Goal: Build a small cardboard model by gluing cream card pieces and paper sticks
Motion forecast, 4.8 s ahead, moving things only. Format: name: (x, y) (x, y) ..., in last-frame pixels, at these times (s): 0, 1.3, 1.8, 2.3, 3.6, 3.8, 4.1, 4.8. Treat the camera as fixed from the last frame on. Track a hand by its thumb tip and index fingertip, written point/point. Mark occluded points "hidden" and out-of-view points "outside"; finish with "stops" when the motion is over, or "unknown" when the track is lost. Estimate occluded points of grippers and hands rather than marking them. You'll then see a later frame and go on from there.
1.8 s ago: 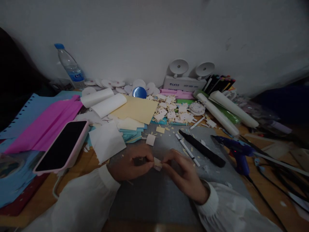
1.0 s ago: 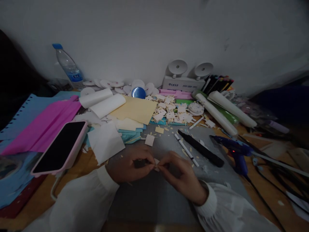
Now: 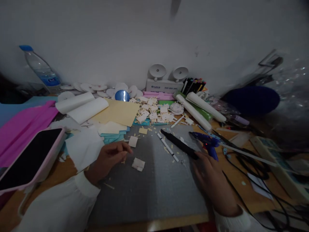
black utility knife: (180, 144) (169, 143) stops
short cream paper stick: hidden (123, 151) (124, 150) hidden (138, 160) (138, 161) (134, 162) (137, 165)
left hand: (128, 151)/(121, 161) (124, 151)/(120, 158) (124, 150)/(120, 158) (123, 150)/(128, 156) (133, 159)/(132, 163) (134, 159)/(132, 163) (133, 157)/(132, 166) (134, 166)/(136, 169)

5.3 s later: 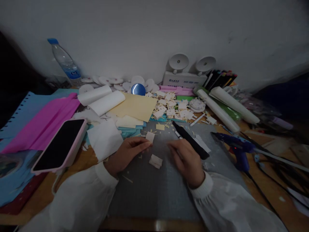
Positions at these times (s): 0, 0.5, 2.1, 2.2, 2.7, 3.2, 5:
blue hot glue gun: (238, 145) (238, 145) (238, 131) (211, 139) (187, 149) (184, 150) (233, 150)
left hand: (150, 144)/(152, 147) (150, 143)/(152, 141) (151, 150)/(151, 151) (151, 150)/(151, 151) (151, 149)/(152, 151) (151, 150)/(152, 151) (150, 150)/(146, 148)
right hand: (172, 150)/(164, 145) (157, 167)/(152, 159) (212, 137)/(224, 137) (196, 141)/(204, 143) (183, 152)/(186, 147) (182, 152)/(185, 147) unknown

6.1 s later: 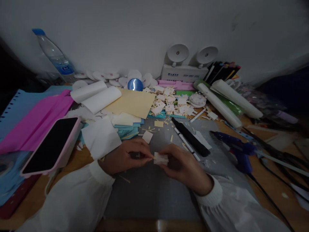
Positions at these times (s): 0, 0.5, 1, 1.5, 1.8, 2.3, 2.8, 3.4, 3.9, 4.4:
small cream cardboard box model: (161, 159) (161, 158) (160, 157) (159, 160) (156, 168) (156, 160) (156, 160) (157, 160) (157, 160) hidden
short cream paper stick: (153, 159) (154, 160) (150, 158) (148, 163) (145, 174) (147, 163) (147, 163) (148, 164) (148, 157) hidden
short cream paper stick: (171, 139) (171, 139) (171, 139) (171, 139) (171, 139) (171, 139) (171, 139) (169, 142) (167, 145) (157, 159)
left hand: (150, 160)/(155, 159) (150, 160)/(156, 160) (150, 155)/(153, 153) (149, 152)/(156, 151) (132, 129)/(137, 118) (139, 138)/(144, 131) (155, 172)/(158, 151) (151, 168)/(157, 155) (154, 163)/(155, 152) (156, 161)/(159, 161)
right hand: (161, 164)/(159, 156) (161, 163)/(159, 154) (161, 162)/(160, 154) (160, 165)/(159, 158) (158, 172)/(156, 165) (157, 164)/(155, 156) (177, 142)/(172, 138) (174, 143)/(173, 143) (169, 149)/(167, 145) (157, 161)/(163, 160)

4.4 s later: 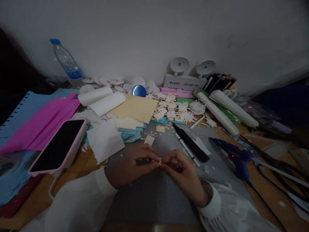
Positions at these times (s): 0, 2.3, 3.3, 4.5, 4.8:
blue hot glue gun: (236, 153) hidden (188, 152) (237, 158) (237, 158)
short cream paper stick: (160, 162) (154, 148) (153, 149) (152, 144) (154, 153)
left hand: (159, 164)/(161, 164) (151, 150)/(154, 150) (152, 151)/(154, 150) (150, 146)/(150, 142) (155, 153)/(146, 147)

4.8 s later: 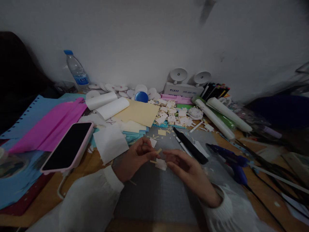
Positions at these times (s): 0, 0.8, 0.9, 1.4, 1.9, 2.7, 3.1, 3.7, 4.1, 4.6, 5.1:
small cream cardboard box model: (161, 164) (161, 163) (161, 164) (162, 165) (162, 165) (162, 164) (163, 165) (164, 171) (163, 171) (159, 168) (159, 161)
short cream paper stick: (153, 162) (154, 162) (153, 162) (153, 165) (153, 165) (153, 164) (153, 163) (155, 168) (154, 169) (151, 167) (150, 165)
short cream paper stick: (159, 151) (168, 156) (167, 159) (168, 167) (168, 167) (171, 165) (173, 165) (174, 174) (173, 174) (167, 170) (166, 162)
left hand: (159, 152)/(151, 147) (163, 168)/(161, 160) (163, 168)/(159, 160) (163, 169)/(159, 160) (163, 168)/(159, 160) (163, 168)/(159, 158) (164, 169)/(160, 159) (164, 175)/(162, 163) (165, 177)/(162, 165) (161, 171)/(158, 163) (158, 160)/(157, 154)
right hand: (166, 162)/(162, 153) (170, 156)/(169, 159) (169, 158)/(169, 163) (168, 164)/(173, 170) (168, 166)/(171, 170) (169, 158)/(172, 164) (175, 154)/(167, 155) (169, 163)/(168, 160) (167, 165)/(173, 164) (183, 143)/(184, 153) unknown

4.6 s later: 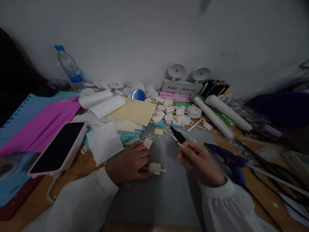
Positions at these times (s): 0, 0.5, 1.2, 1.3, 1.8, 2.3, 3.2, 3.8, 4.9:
small cream cardboard box model: (154, 169) (154, 162) stops
black utility knife: (179, 136) (179, 136) (198, 143) (202, 144) (198, 144) (193, 144) stops
short cream paper stick: (163, 170) (162, 162) stops
thin cream paper strip: hidden hidden hidden hidden hidden hidden (155, 159) (155, 163) (158, 169)
left hand: (156, 172)/(153, 163) (153, 161)/(152, 155) (122, 130)/(124, 137) (120, 130)/(121, 137) (111, 128)/(110, 136) (109, 127)/(108, 136) (150, 156)/(148, 160) (151, 162)/(150, 166) (158, 172)/(154, 176)

